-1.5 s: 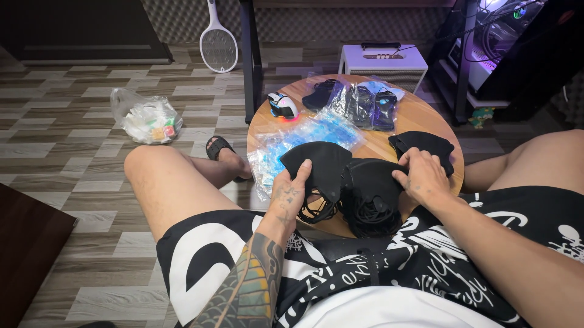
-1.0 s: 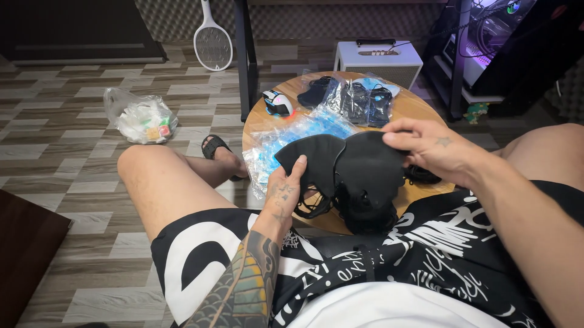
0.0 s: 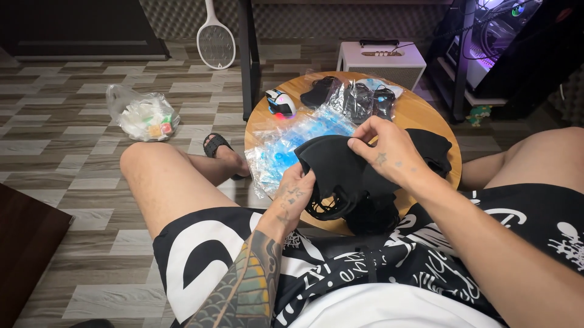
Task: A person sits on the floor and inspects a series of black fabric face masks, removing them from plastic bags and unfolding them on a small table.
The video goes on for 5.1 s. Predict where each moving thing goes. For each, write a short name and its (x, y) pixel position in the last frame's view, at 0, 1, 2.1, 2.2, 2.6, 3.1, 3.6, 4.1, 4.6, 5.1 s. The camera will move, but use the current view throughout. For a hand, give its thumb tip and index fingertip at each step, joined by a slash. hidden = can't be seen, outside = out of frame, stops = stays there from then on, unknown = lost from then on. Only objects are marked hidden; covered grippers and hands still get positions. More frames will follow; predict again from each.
stack of black face masks: (321, 164) (340, 170) (381, 157) (385, 155) (377, 160) (365, 126) (397, 145) (404, 150) (445, 76) (411, 126)
clear plastic bag: (283, 150) (283, 150) (283, 150) (283, 150) (290, 157) (319, 147) (368, 111) (363, 121) (374, 121) (376, 147)
left hand: (323, 157)/(324, 164) (324, 151)/(328, 158) (324, 147)/(315, 148) (298, 165)/(289, 166) (297, 170)/(292, 169) (331, 142)/(335, 140) (325, 124)/(330, 111) (340, 128)/(341, 99) (360, 123)/(369, 86) (383, 130)/(398, 87)
right hand: (353, 146)/(356, 140) (352, 144)/(348, 142) (393, 146)/(396, 147) (396, 147)/(398, 147) (389, 150)/(389, 153) (383, 115)/(366, 120) (416, 136)/(398, 124) (420, 146)/(405, 138) (459, 77)/(454, 61) (414, 123)/(409, 123)

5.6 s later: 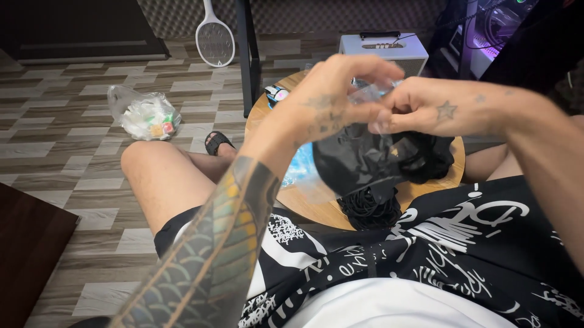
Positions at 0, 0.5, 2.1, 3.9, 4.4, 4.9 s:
stack of black face masks: (365, 155) (365, 129) (394, 132) hidden hidden hidden
clear plastic bag: (358, 153) (365, 125) (393, 126) hidden hidden hidden
left hand: (380, 119)/(398, 73) (347, 116)/(334, 88) (371, 131)/(360, 116) (308, 155)/(308, 154) (308, 155)/(309, 154) (306, 160)/(306, 157)
right hand: (381, 126)/(388, 140) (390, 114)/(374, 117) (428, 147)/(414, 138) unknown

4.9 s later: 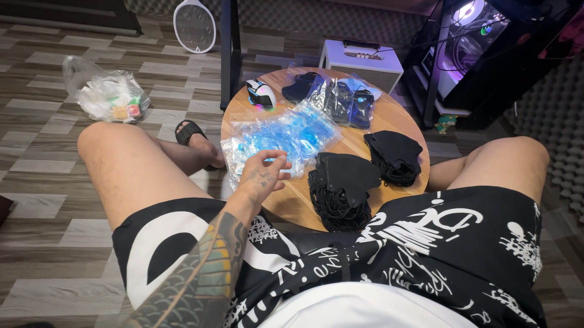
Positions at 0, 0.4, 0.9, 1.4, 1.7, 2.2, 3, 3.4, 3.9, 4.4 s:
stack of black face masks: hidden hidden (347, 175) (336, 178) (306, 166) (302, 164) (294, 155) (299, 161) (314, 169) (314, 169)
black face mask: hidden hidden hidden hidden hidden (349, 179) (355, 173) (328, 165) hidden hidden
left hand: (284, 159)/(285, 156) (291, 169)/(298, 164) (297, 174)/(303, 171) (324, 168)/(311, 163) (300, 160)/(298, 168) (293, 159)/(297, 166) (280, 151)/(284, 157) (290, 143)/(298, 157) (307, 159)/(309, 166) (308, 158)/(311, 167)
right hand: (540, 129)/(532, 129) (432, 145)/(430, 146) (360, 179)/(365, 163) (346, 160)/(340, 156) (355, 148)/(353, 147) (362, 181)/(368, 164) (380, 158)/(380, 153) (349, 147)/(351, 142) (335, 153)/(334, 145) (337, 153)/(336, 147)

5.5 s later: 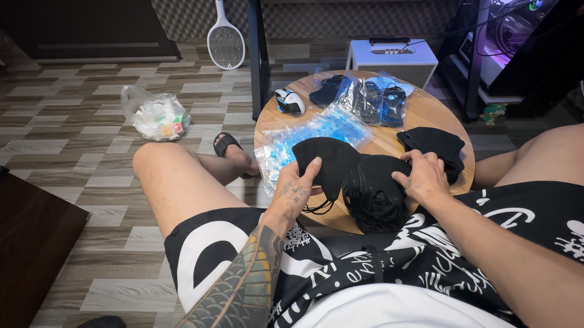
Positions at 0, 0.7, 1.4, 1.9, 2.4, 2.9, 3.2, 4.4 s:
stack of black face masks: (327, 162) (325, 162) (330, 168) (335, 168) (342, 169) (341, 176) (343, 174) (321, 164)
black face mask: (379, 176) (385, 170) (343, 167) hidden hidden hidden hidden hidden
left hand: (319, 160)/(321, 164) (316, 160)/(320, 164) (326, 167)/(330, 175) (331, 150)/(337, 168) (327, 155)/(333, 166) (302, 143)/(314, 146) (315, 140)/(331, 154) (313, 158)/(313, 162)
right hand: (396, 176)/(406, 160) (413, 156)/(413, 150) (362, 154)/(365, 150) (363, 153)/(366, 152) (361, 146)/(354, 143) (359, 154)/(347, 151) (361, 150)/(352, 145) (408, 172)/(411, 169)

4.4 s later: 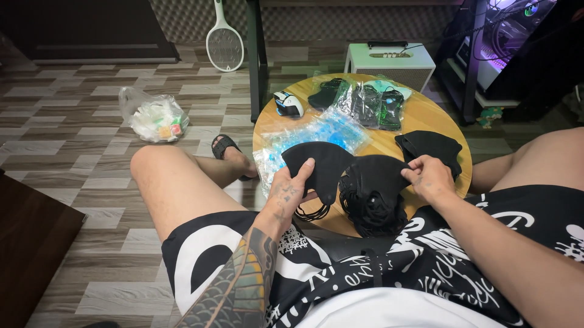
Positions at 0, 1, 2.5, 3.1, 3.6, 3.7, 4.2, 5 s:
stack of black face masks: (320, 166) (327, 172) (341, 175) (337, 171) (327, 164) (329, 164) (328, 164) (319, 166)
black face mask: (379, 175) (337, 168) hidden hidden hidden hidden hidden hidden
black face mask: hidden hidden hidden hidden (375, 179) (375, 179) (375, 179) (348, 162)
left hand: (313, 159)/(312, 164) (331, 164)/(333, 178) (304, 142)/(315, 140) (328, 168)/(330, 175) (316, 164)/(318, 169) (316, 165)/(318, 169) (317, 164)/(319, 170) (324, 163)/(326, 172)
right hand: (407, 174)/(410, 172) (356, 154)/(354, 156) (355, 150)/(344, 143) (354, 147)/(344, 139) (391, 180)/(400, 163) (391, 183)/(400, 166) (393, 180)/(401, 166) (367, 149)/(368, 141)

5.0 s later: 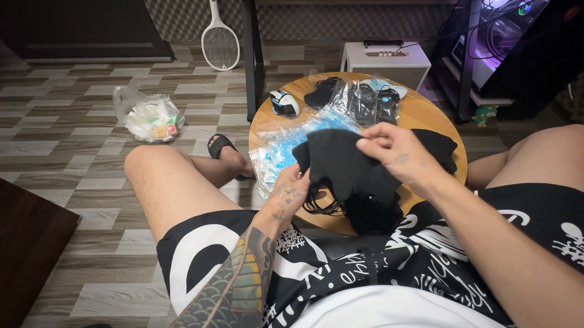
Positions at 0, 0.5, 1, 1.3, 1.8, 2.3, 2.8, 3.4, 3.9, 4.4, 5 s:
stack of black face masks: (316, 164) (331, 170) (336, 171) (340, 170) (333, 175) (338, 177) (315, 164) (316, 166) (314, 164) (319, 171) (328, 170)
black face mask: hidden hidden hidden hidden hidden hidden (371, 177) (371, 177) (384, 161) (334, 168) (332, 168)
left hand: (321, 161)/(322, 170) (329, 163)/(332, 177) (322, 147)/(334, 166) (306, 135)/(326, 142) (299, 139)/(310, 137) (333, 164)/(335, 170) (307, 158)/(306, 163) (309, 159)/(307, 162) (306, 159)/(306, 164) (326, 160)/(326, 169) (303, 130)/(326, 152)
right hand: (363, 147)/(365, 138) (353, 157)/(354, 145) (351, 151)/(350, 142) (359, 144)/(349, 141) (350, 153)/(340, 151) (350, 149)/(342, 145) (389, 180)/(396, 165) (391, 181)/(398, 167) (409, 144)/(410, 141) (353, 154)/(357, 148) (353, 155)/(356, 149)

